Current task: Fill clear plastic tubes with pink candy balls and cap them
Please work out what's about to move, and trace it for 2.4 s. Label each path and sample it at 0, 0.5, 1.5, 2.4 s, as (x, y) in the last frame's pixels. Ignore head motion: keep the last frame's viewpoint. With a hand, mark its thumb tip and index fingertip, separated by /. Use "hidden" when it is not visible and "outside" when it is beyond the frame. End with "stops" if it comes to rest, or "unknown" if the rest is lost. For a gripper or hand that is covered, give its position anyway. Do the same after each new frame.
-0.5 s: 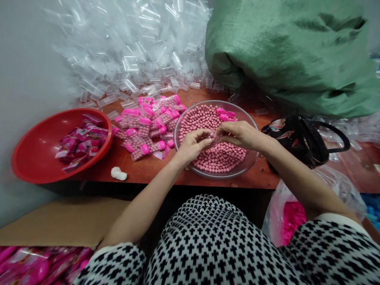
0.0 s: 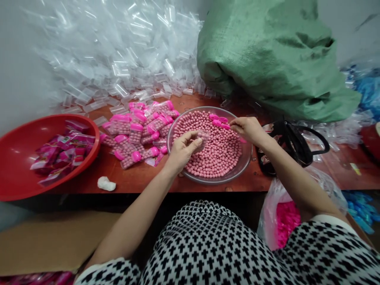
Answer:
clear plastic tube of pink candy balls: (200, 142) (199, 139) (202, 149) (209, 150)
bright pink plastic cap: (217, 123) (213, 118) (201, 146) (205, 146)
left hand: (206, 141)/(204, 136) (205, 140)/(203, 135) (204, 148)/(210, 144) (206, 148)/(208, 142)
right hand: (232, 128)/(228, 129) (216, 123)/(215, 121) (210, 147)/(202, 141) (211, 142)/(206, 145)

